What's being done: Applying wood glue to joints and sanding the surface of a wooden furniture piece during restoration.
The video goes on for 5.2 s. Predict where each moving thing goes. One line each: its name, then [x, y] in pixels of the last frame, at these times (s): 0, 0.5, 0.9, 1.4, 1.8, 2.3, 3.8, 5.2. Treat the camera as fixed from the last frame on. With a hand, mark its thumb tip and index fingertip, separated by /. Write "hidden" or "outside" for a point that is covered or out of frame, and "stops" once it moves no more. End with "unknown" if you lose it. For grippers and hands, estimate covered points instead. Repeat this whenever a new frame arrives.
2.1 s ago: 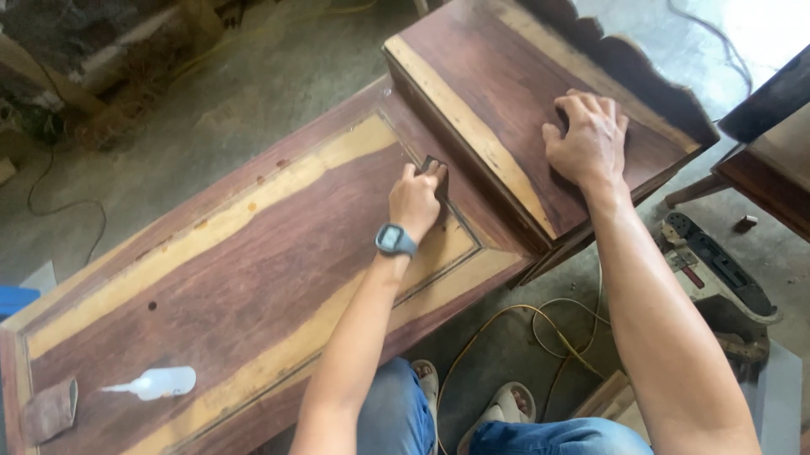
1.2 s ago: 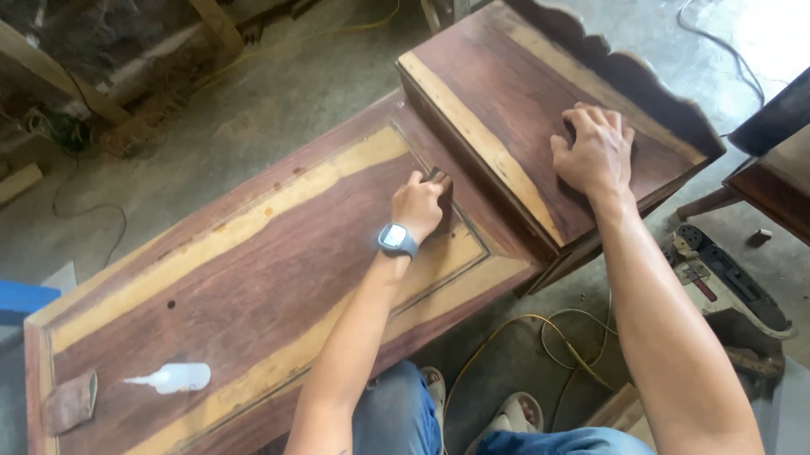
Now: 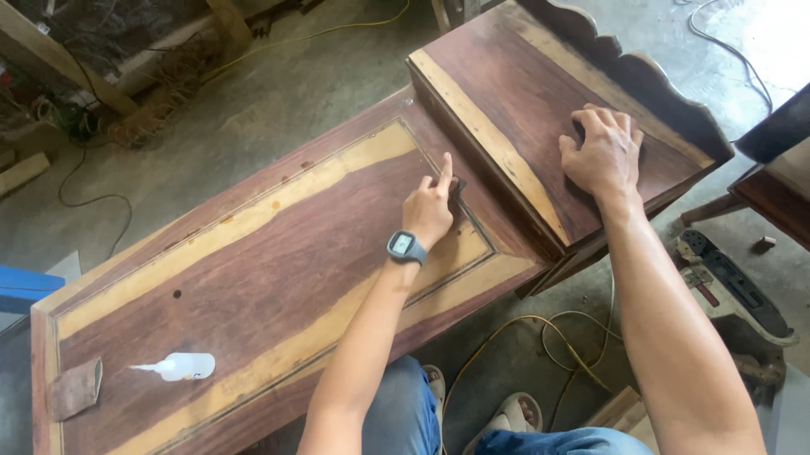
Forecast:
white plastic glue bottle: [184, 367] [184, 367] [184, 367] [184, 367] [184, 367] [184, 367] [184, 367] [495, 219]
narrow dark folded sandpaper strip: [456, 188] [454, 193] [452, 194] [451, 206] [452, 197] [336, 203] [336, 210] [325, 210]
left hand: [440, 201]/[449, 157] [445, 210]/[449, 166] [439, 208]/[445, 171] [437, 220]/[444, 184] [442, 217]/[444, 177] [344, 231]/[337, 202] [327, 216]/[330, 213] [317, 209]/[321, 207]
right hand: [566, 141]/[575, 115] [570, 141]/[577, 116] [568, 140]/[576, 116] [570, 141]/[578, 117] [572, 142]/[579, 120] [376, 276]/[370, 235] [172, 397]/[188, 327] [481, 219]/[507, 204]

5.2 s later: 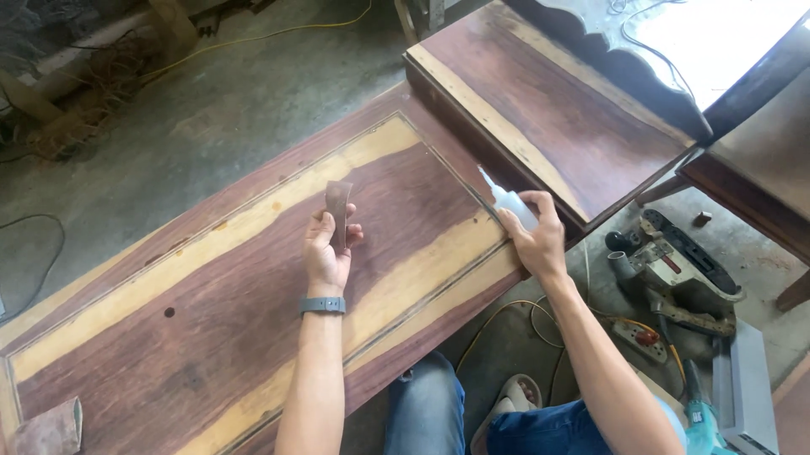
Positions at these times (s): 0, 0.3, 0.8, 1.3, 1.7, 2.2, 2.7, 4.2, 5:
white plastic glue bottle: [514, 209] [498, 195] [497, 194] [495, 195] [495, 195] [498, 194] [494, 193] [539, 222] [565, 232]
narrow dark folded sandpaper strip: [337, 212] [342, 209] [344, 207] [346, 209] [346, 210] [346, 208] [346, 209] [425, 231] [434, 225]
left hand: [329, 213]/[333, 210] [342, 215]/[335, 203] [344, 215]/[337, 203] [345, 216]/[339, 203] [345, 215]/[339, 203] [345, 216]/[338, 202] [346, 216]/[339, 202] [403, 243]/[429, 219] [421, 241]/[437, 219]
right hand: [500, 210]/[521, 194] [481, 199]/[495, 186] [479, 197]/[492, 185] [479, 197]/[493, 186] [478, 198]/[492, 185] [481, 197]/[496, 185] [476, 199]/[491, 186] [527, 226]/[539, 211] [552, 233]/[558, 215]

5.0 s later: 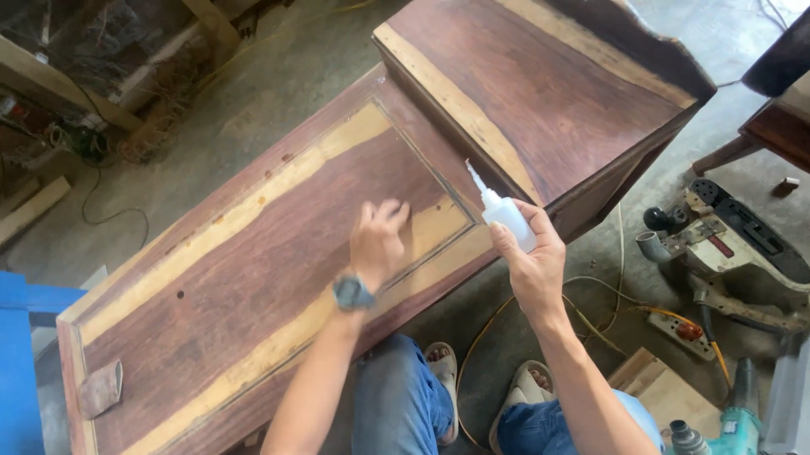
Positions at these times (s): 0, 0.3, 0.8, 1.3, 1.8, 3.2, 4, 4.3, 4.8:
white plastic glue bottle: [506, 221] [513, 220] [515, 219] [515, 220] [518, 220] [518, 221] [536, 218] stops
narrow dark folded sandpaper strip: [404, 212] [412, 203] [426, 184] [427, 217] [440, 194] [321, 223] [324, 240] stops
left hand: [389, 229]/[407, 206] [393, 220]/[415, 203] [410, 208]/[430, 192] [412, 239]/[432, 218] [429, 209]/[440, 188] [343, 239]/[337, 214] [436, 251]/[435, 223] [440, 214]/[445, 189] [451, 207]/[427, 170]
right hand: [492, 222]/[505, 202] [499, 222]/[513, 200] [502, 220]/[515, 201] [503, 222]/[515, 202] [507, 222]/[518, 202] [508, 221]/[519, 202] [526, 217]/[537, 197] stops

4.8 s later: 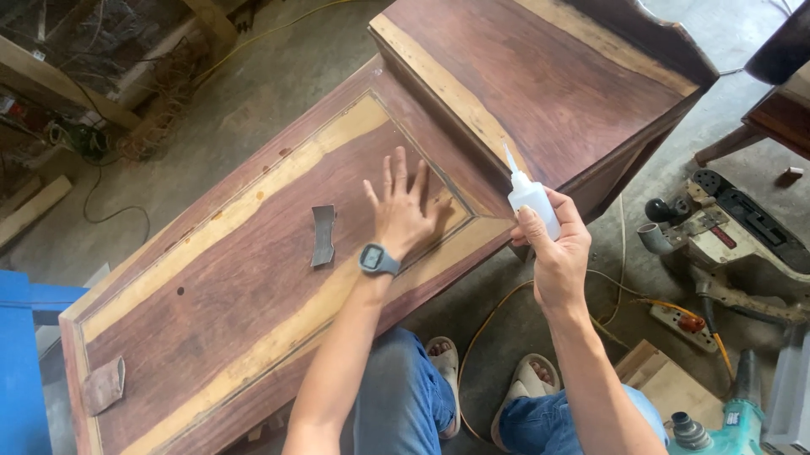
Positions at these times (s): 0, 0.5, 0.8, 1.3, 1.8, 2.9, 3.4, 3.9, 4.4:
left hand: [449, 200]/[424, 164] [442, 220]/[437, 188] [441, 201]/[437, 170] [440, 201]/[433, 171] [441, 203]/[438, 175] [444, 212]/[434, 185] [442, 205]/[427, 162] [443, 203]/[427, 158] [445, 207]/[441, 180]

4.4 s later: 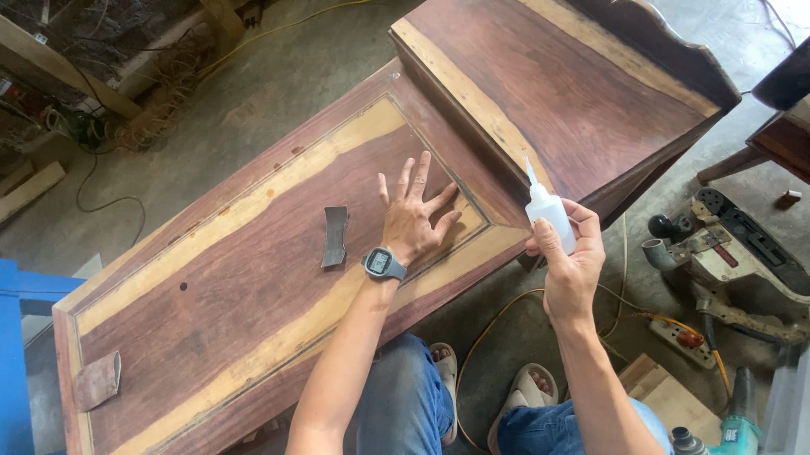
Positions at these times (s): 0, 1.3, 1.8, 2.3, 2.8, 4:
white plastic glue bottle: [548, 219] [538, 221] [529, 225] [491, 209] [499, 206] [499, 209]
left hand: [460, 213]/[456, 186] [452, 204]/[443, 177] [455, 206]/[448, 184] [396, 181]/[391, 158] [458, 203]/[454, 166] [456, 208]/[445, 173]
right hand: [540, 219]/[560, 199] [529, 224]/[549, 203] [516, 226]/[540, 207] [478, 207]/[492, 203] [490, 198]/[506, 194] [488, 203]/[504, 200]

